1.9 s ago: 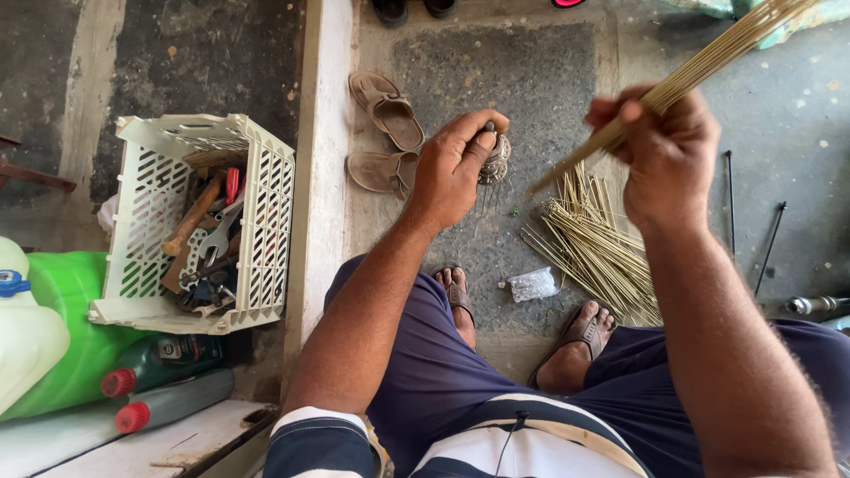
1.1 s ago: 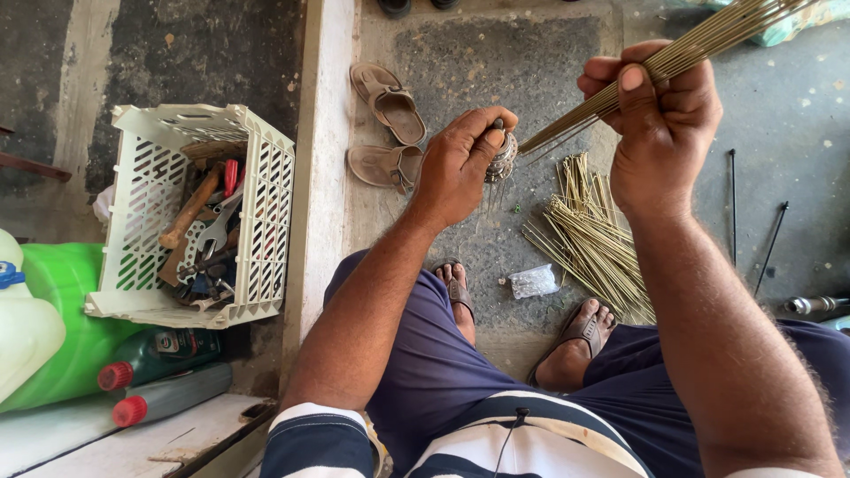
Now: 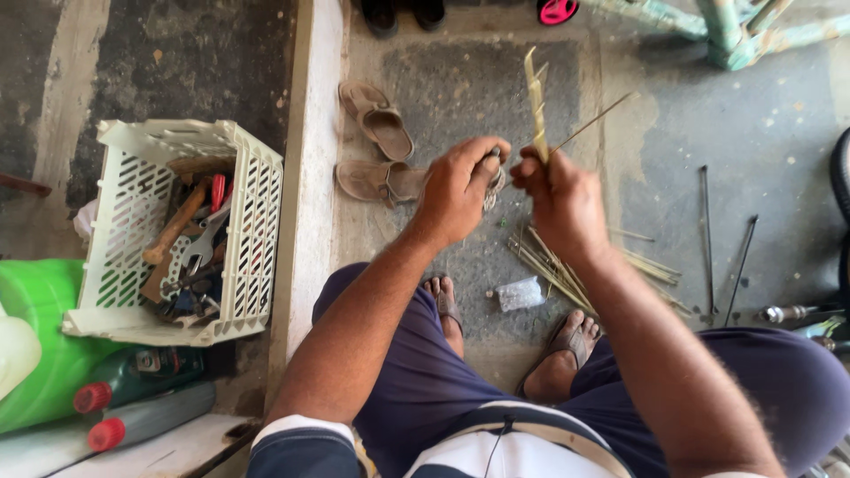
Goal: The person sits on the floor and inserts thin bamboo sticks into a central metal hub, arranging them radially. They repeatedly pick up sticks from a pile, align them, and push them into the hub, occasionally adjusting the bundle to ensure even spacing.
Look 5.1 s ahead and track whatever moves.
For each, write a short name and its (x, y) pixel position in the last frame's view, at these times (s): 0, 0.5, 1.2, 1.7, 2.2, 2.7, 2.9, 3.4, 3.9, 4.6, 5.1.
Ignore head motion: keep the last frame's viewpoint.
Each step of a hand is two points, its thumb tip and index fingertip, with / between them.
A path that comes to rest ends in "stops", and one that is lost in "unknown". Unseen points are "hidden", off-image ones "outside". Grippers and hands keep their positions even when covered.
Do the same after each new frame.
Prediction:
metal wheel hub: (494, 183) (479, 161) (474, 153) (482, 165) stops
bunch of thin golden sticks: (539, 133) (554, 187) (523, 246) (629, 149) (611, 145) (590, 164) (607, 149) (598, 139) (635, 139) (603, 141) (631, 136)
left hand: (495, 158)/(503, 145) (474, 135)/(480, 127) (468, 131)/(475, 122) (479, 142)/(485, 129) stops
right hand: (529, 163)/(527, 156) (535, 198)/(528, 197) (507, 245)/(500, 244) (595, 118)/(587, 123) (568, 119)/(567, 121) (537, 131)/(530, 130) (564, 113)/(553, 130) (552, 114)/(538, 143) (587, 118)/(568, 138) (558, 110)/(538, 135) (599, 99)/(562, 135)

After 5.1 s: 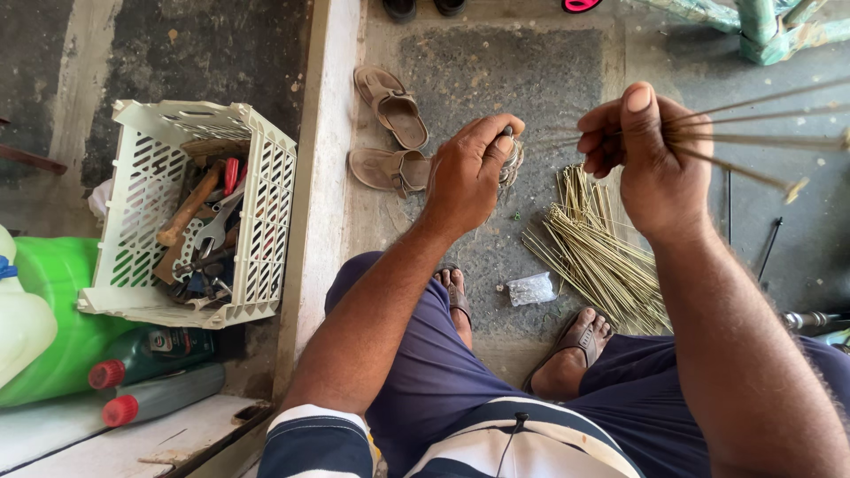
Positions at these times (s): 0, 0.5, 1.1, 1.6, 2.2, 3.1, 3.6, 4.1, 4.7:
bunch of thin golden sticks: (671, 133) (653, 122) (726, 91) (751, 92) (683, 62) (674, 49) (649, 53) (621, 74) (650, 64)
right hand: (642, 92)/(595, 129) (609, 82)/(576, 127) (721, 56)/(656, 96) (734, 74)/(680, 108) (661, 40)/(627, 80) (661, 16)/(622, 70) (620, 25)/(584, 63) (574, 54)/(563, 89) (636, 22)/(587, 82)

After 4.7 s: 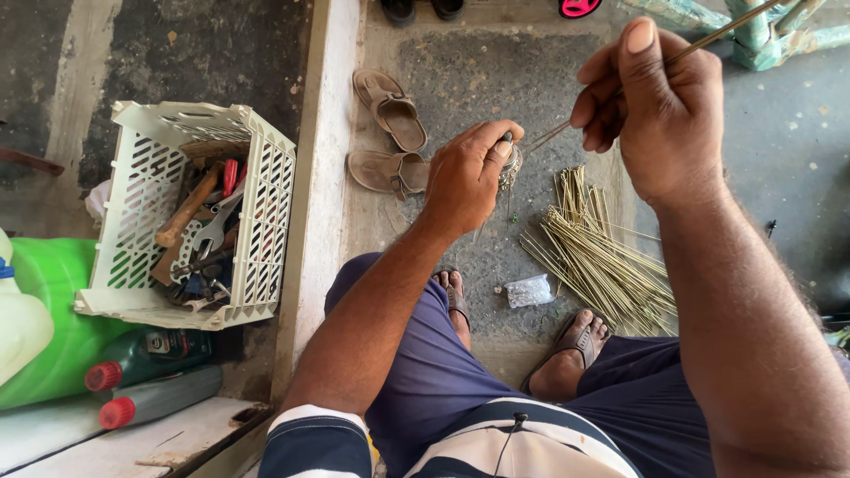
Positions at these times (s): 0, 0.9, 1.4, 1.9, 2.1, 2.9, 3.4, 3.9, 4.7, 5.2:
metal wheel hub: (510, 165) (508, 164) (509, 167) (497, 170) (497, 172) (509, 144) (503, 150) (528, 159) (525, 167) (532, 171)
bunch of thin golden sticks: (657, 66) (687, 85) (665, 89) (476, 170) hidden hidden hidden hidden hidden hidden
small bunch of thin golden sticks: hidden hidden hidden hidden hidden hidden (587, 241) (597, 239) (707, 104) (612, 67)
left hand: (506, 140)/(516, 131) (506, 141)/(516, 131) (508, 141)/(517, 132) (504, 152)/(510, 137) (495, 151)/(504, 139) (505, 132)/(512, 119) (500, 135)/(507, 119) (526, 137)/(535, 125) (525, 145)/(534, 135) (533, 152)/(542, 142)
right hand: (644, 24)/(593, 84) (631, 41)/(600, 78) (589, 66)/(566, 92) (500, 170)/(522, 66) outside (575, 257)/(577, 258) (585, 253)/(584, 247) (583, 230)/(581, 228) (737, 90)/(708, 101) (589, 88)/(595, 99)

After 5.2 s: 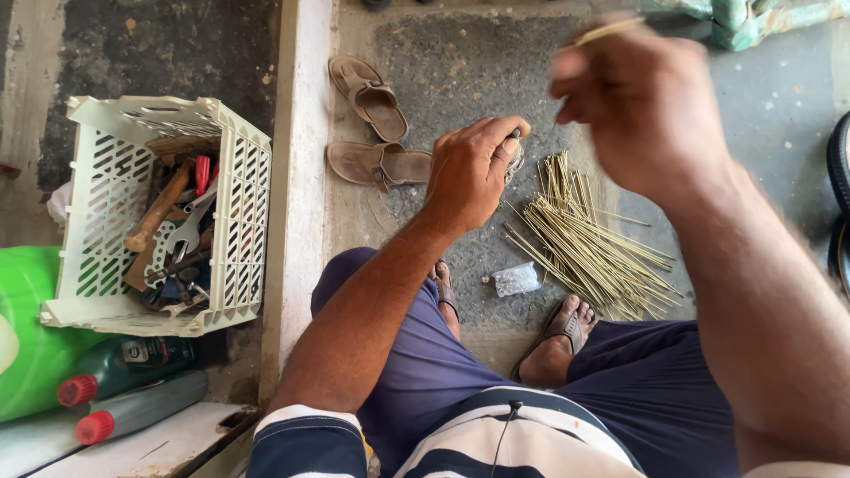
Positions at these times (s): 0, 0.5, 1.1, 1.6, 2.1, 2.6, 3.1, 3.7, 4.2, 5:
metal wheel hub: (513, 158) (510, 158) (505, 156) (505, 158) (505, 157) (502, 160) (515, 154) (649, 186) (601, 208) (624, 181)
small bunch of thin golden sticks: (591, 46) (619, 70) (617, 71) (565, 105) (651, 64) (558, 106) hidden hidden hidden hidden
left hand: (513, 139)/(522, 128) (510, 135)/(518, 125) (505, 137)/(514, 126) (504, 138)/(512, 127) (502, 137)/(511, 125) (503, 138)/(509, 126) (521, 130)/(528, 112) (661, 199)/(689, 177) (602, 124)/(645, 166) (599, 203)/(613, 164)
right hand: (568, 69)/(575, 81) (667, 20)/(626, 60) (673, 6)/(620, 61) (588, 94)/(556, 99) (676, 18)/(610, 70) (562, 44)/(543, 70) (532, 191)/(546, 135) (625, 150)/(626, 132) (662, 150)/(669, 133) (678, 140)/(679, 127)

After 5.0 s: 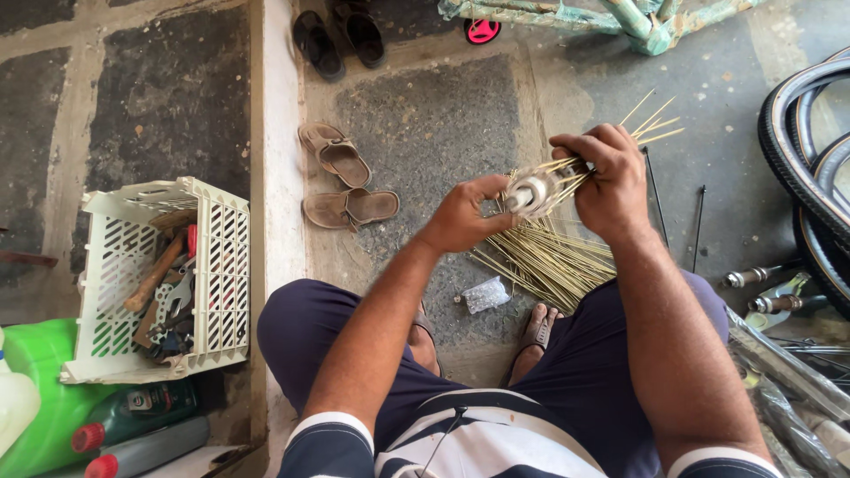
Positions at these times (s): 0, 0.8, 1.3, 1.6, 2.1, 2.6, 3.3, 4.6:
metal wheel hub: (529, 194) (521, 195) (517, 186) (521, 175) (517, 157) (518, 163) (484, 225) (416, 207)
left hand: (517, 216)/(522, 181) (493, 163)/(534, 185) (485, 158)/(548, 168) (481, 198)/(487, 195) (557, 190)/(556, 191) (548, 203)/(543, 208) (462, 184)/(531, 225) (394, 180)/(389, 187)
right hand: (557, 152)/(557, 141) (555, 151)/(556, 143) (557, 149)/(556, 142) (571, 136)/(577, 131) (578, 138)/(580, 132) (574, 136)/(576, 131) (521, 158)/(530, 152) (531, 281)/(537, 278)

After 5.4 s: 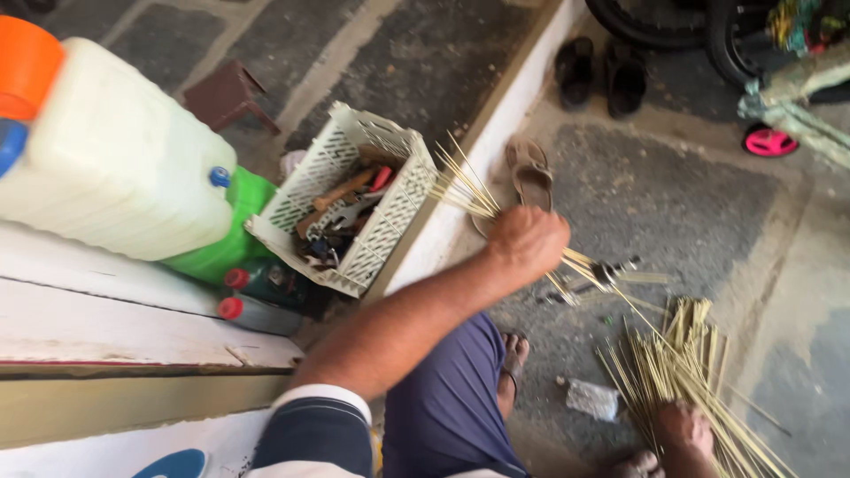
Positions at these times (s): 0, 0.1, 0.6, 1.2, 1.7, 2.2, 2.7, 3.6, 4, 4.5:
metal wheel hub: (594, 280) (597, 285) (614, 283) (631, 273) (620, 300) (603, 342) (599, 338) (600, 324) stops
bunch of thin golden sticks: hidden hidden hidden (706, 429) outside outside (777, 360) (720, 335) (752, 315) (753, 319)
left hand: (551, 238)/(546, 242) (552, 244)/(546, 248) (562, 242)/(559, 244) (583, 235)/(560, 229) (572, 245)/(555, 243) (577, 274)/(561, 267) (570, 266)/(559, 263) (577, 268)/(558, 254) (595, 284)/(559, 254) (582, 276)/(554, 253)
right hand: (662, 399)/(675, 398) (661, 397)/(669, 408) (665, 408)/(679, 413) (680, 435)/(674, 423) outside outside (711, 341)/(696, 337) (695, 319)/(696, 309) (712, 304)/(703, 311) (704, 308)/(699, 323)

